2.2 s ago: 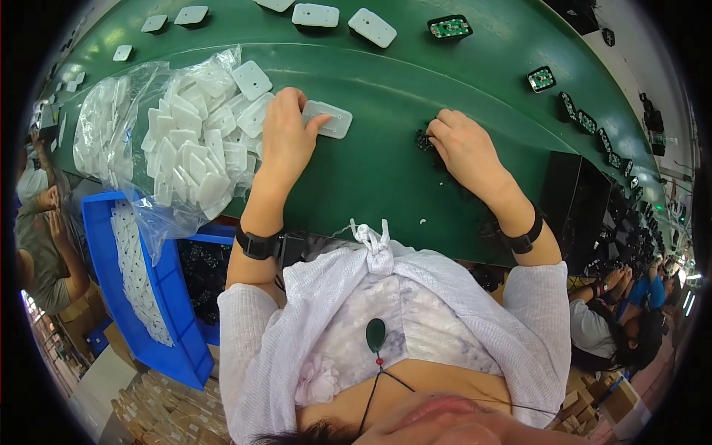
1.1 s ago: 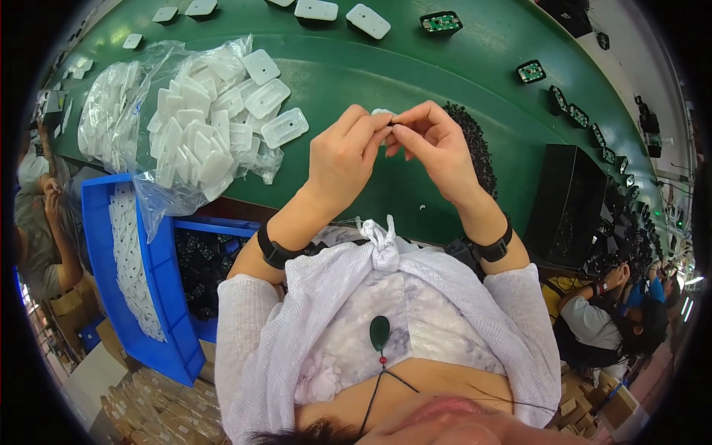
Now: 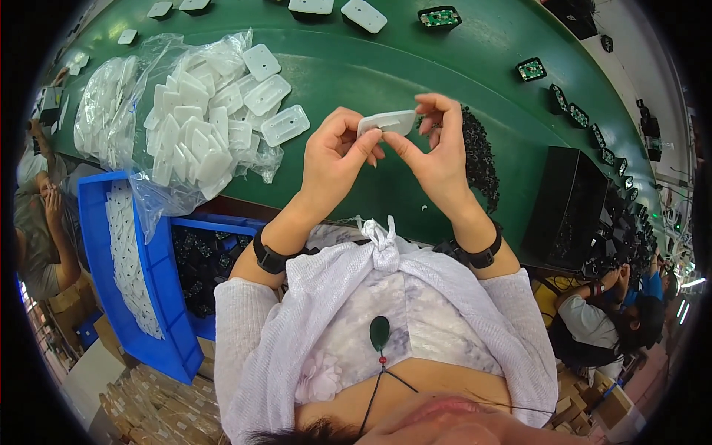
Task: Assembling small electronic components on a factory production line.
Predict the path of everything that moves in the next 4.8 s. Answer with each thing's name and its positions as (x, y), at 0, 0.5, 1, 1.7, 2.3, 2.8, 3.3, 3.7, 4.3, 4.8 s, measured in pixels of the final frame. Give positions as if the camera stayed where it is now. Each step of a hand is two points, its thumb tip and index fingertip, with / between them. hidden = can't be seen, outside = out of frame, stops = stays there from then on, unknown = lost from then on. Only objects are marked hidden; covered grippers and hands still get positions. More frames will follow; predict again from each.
white plastic cover: (387, 122) (384, 122) (356, 116) (385, 109) hidden hidden (386, 84) (398, 90) (449, 41) (447, 34)
white plastic cover: (285, 126) (285, 126) (285, 126) (285, 126) (285, 126) (285, 126) (285, 126) (285, 126) (301, 120) (295, 122)
black housing with circuit board: (438, 18) (438, 18) (435, 3) (433, 39) (371, 96) (371, 92) (376, 72) (381, 72) (437, 34) (439, 43)
small black pin: (378, 123) (373, 124) (379, 118) (387, 111) hidden hidden hidden hidden hidden hidden
left hand: (376, 133)/(373, 135) (361, 125)/(372, 118) (355, 101)/(349, 88) (368, 118)/(387, 83) (337, 105)/(359, 76) (342, 114)/(363, 82) (370, 95)/(363, 73) (386, 105)/(386, 102) (295, 129)/(299, 97) (298, 119)/(290, 108)
right hand: (402, 117)/(417, 113) (382, 129)/(394, 123) (435, 21)/outside (437, 51)/(439, 29) (393, 105)/(378, 80) (395, 106)/(374, 84) (397, 76)/(390, 58) (399, 84)/(397, 59) (442, 36)/(431, 27) (379, 151)/(356, 123)

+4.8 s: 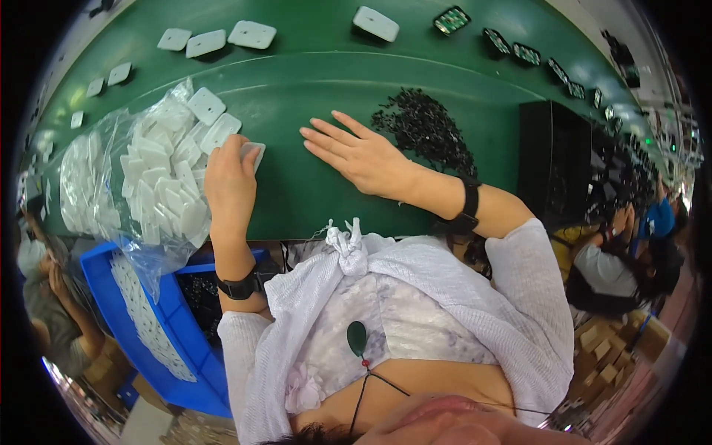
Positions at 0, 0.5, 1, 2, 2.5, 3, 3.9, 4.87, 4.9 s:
white plastic cover: (376, 23) (376, 23) (372, 20) (363, 30) (357, 59) (359, 39) outside (286, 16) (286, 16)
white plastic cover: (254, 156) (354, 151) (353, 163) stops
black housing with circuit board: (370, 36) (370, 36) (364, 33) (357, 15) (343, 42) (351, 25) (321, 16) (291, 30) (291, 30)
left hand: (257, 152)/(246, 143) (358, 139)/(346, 138) (332, 37)/(321, 24) (332, 50)/(323, 28) (321, 76)/(313, 52) (318, 63)/(307, 46) (305, 12)/(299, 12) (288, 20)/(257, 11) (291, 22)/(259, 10)
right hand: (341, 160)/(311, 140) (406, 131)/(397, 100) (371, 35)/(379, 4) (360, 34)/(342, 25) (338, 71)/(332, 50) (364, 40)/(342, 45) (386, 17)/(382, 24) (399, 128)/(399, 116) (398, 133)/(397, 121)

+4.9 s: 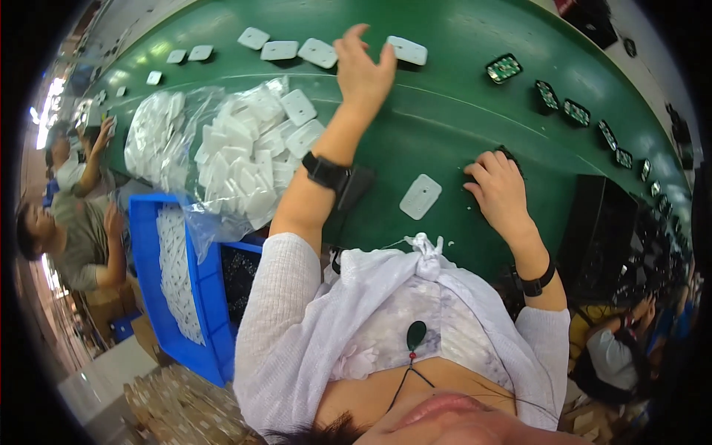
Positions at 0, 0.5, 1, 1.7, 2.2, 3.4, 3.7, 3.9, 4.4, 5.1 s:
white plastic cover: (298, 107) (304, 105) (376, 136) (432, 158) (425, 161) (426, 156) (427, 158) (430, 165) (430, 154) (385, 132)
black housing with circuit board: (503, 69) (503, 69) (503, 69) (503, 69) (503, 69) (503, 69) (503, 69) (503, 69) (503, 69) (446, 70)
small black pin: hidden hidden hidden (438, 170) (434, 172) (419, 162) (421, 163) (423, 169) (420, 155) (383, 130)
left hand: (390, 49)/(362, 29) (314, 113)/(296, 100) (360, 136)/(363, 128) (433, 175)/(439, 163) (420, 175)/(429, 167) (419, 171)/(418, 156) (417, 169)/(417, 155) (416, 170)/(419, 158) (406, 154)/(411, 142) (384, 143)/(378, 115)
right hand: (468, 180)/(470, 169) (462, 172)/(466, 167) (470, 162)/(473, 159) (445, 164)/(446, 150) (443, 172)/(441, 173) (428, 167)/(432, 163) (428, 170)/(444, 150) (433, 171)/(448, 147) (429, 160)/(439, 156) (441, 80)/(446, 52)

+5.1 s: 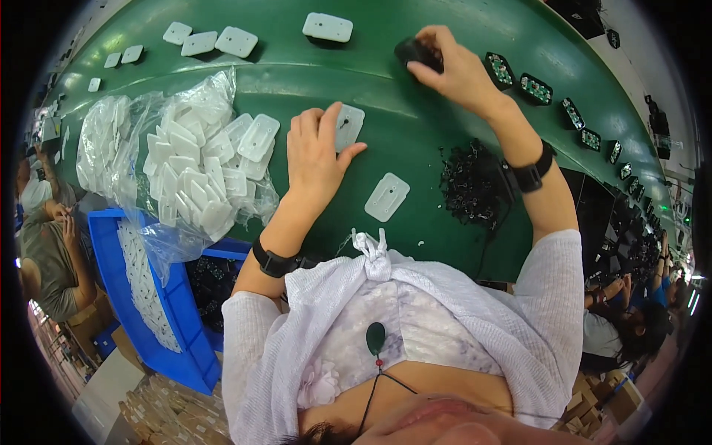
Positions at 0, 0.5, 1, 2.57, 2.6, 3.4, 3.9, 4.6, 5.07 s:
white plastic cover: (347, 127) (349, 145) hidden (405, 57) stops
white plastic cover: (258, 137) (258, 137) (258, 137) (262, 130) (262, 131) (283, 136) (362, 170) (377, 169) (391, 161)
black housing with circuit board: (418, 55) (387, 108) (322, 155) (385, 51) (388, 47) (397, 80) stops
small black pin: (345, 122) (365, 129) hidden hidden hidden hidden hidden hidden hidden
small black pin: hidden hidden hidden hidden hidden hidden hidden (436, 147) (399, 172)
left hand: (346, 137)/(340, 106) (343, 137)/(351, 106) (328, 146)/(348, 116) (272, 134)/(248, 120) (264, 136)/(240, 124) (280, 153)/(271, 131) (350, 168)/(360, 148) (365, 169)/(372, 160) (384, 171)/(396, 165)
right hand: (413, 66)/(421, 35) (420, 103)/(411, 79) (380, 139)/(362, 122) (414, 41)/(409, 26) (415, 37)/(410, 24) (442, 141)/(458, 128) (448, 152)/(453, 149) (442, 149)/(446, 142) (404, 172)/(407, 154)

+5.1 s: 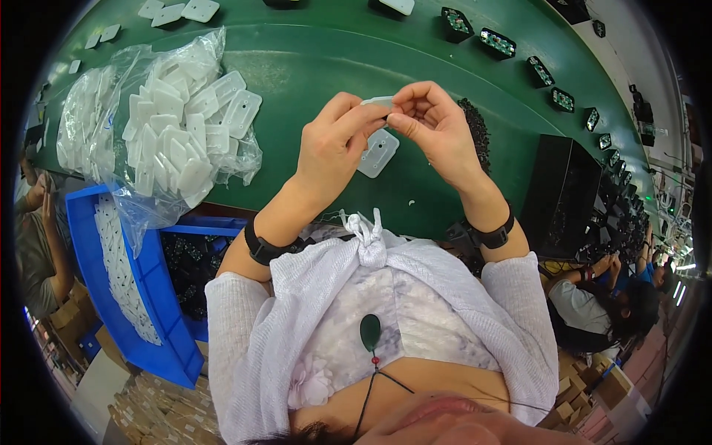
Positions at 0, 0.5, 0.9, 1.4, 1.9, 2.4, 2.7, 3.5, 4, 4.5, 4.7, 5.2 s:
white plastic cover: (378, 105) (382, 107) (377, 106) (379, 125) (322, 95) (336, 85) (358, 87) (366, 80) (371, 77) (365, 79) (395, 37) (407, 15)
black housing with circuit board: (456, 24) (456, 24) (456, 24) (456, 24) (439, 20) (405, 53) (385, 66) (355, 85) (358, 62) (361, 56) (391, 18) (387, 20)
small black pin: (386, 118) (381, 114) (370, 114) (369, 125) (317, 90) (340, 87) (362, 84) hidden hidden hidden hidden hidden
left hand: (371, 118)/(383, 110) (366, 116)/(368, 97) (369, 120)/(364, 119) (363, 135)/(364, 130) (311, 70)/(312, 68) (331, 106)/(325, 73) (331, 98)/(341, 64) (325, 112)/(346, 79) (351, 86)/(341, 70) (356, 94)/(356, 84) (282, 101)/(267, 80) (340, 128)/(336, 96)
right hand: (391, 117)/(393, 101) (392, 123)/(399, 121) (379, 120)/(385, 119) (376, 136)/(390, 129) (421, 25)/(434, 4) (413, 49)/(412, 37) (400, 75)/(395, 47) (373, 99)/(358, 74) (375, 59)/(366, 46) (365, 80)/(363, 43) (396, 36)/(398, 12) (403, 12)/(404, 7)

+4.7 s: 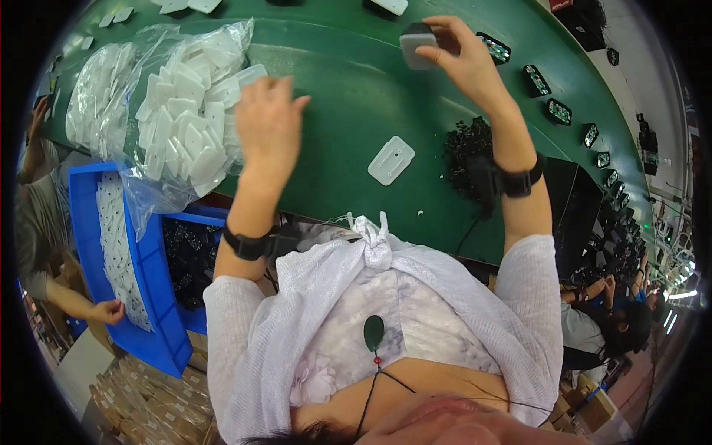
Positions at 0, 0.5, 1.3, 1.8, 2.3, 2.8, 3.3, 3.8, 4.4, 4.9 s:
white plastic cover: (390, 160) (390, 160) (375, 160) (381, 138) (409, 121) (403, 136) (405, 115) (399, 120) (403, 128) (356, 109)
white plastic cover: (418, 50) (431, 28) (413, 22) stops
small black pin: hidden hidden hidden (475, 112) (421, 117) (405, 125) (397, 123) (396, 126) (395, 131) (353, 104)
left hand: (301, 100)/(289, 78) (357, 133)/(357, 101) (370, 148)/(373, 130) (374, 130)/(375, 125) (401, 123)/(405, 114) (392, 130)/(399, 121) (386, 128)/(390, 123) (385, 127)/(382, 127) (390, 131)/(384, 131) (343, 87)/(345, 85)
right hand: (420, 49)/(424, 26) (426, 26)/(427, 20) (478, 114)/(484, 106) (479, 115)/(480, 107) (428, 119)/(428, 119) (415, 130)/(421, 126) (405, 130)/(415, 129) (392, 134)/(406, 134) (399, 136)/(411, 129) (458, 40)/(461, 31)

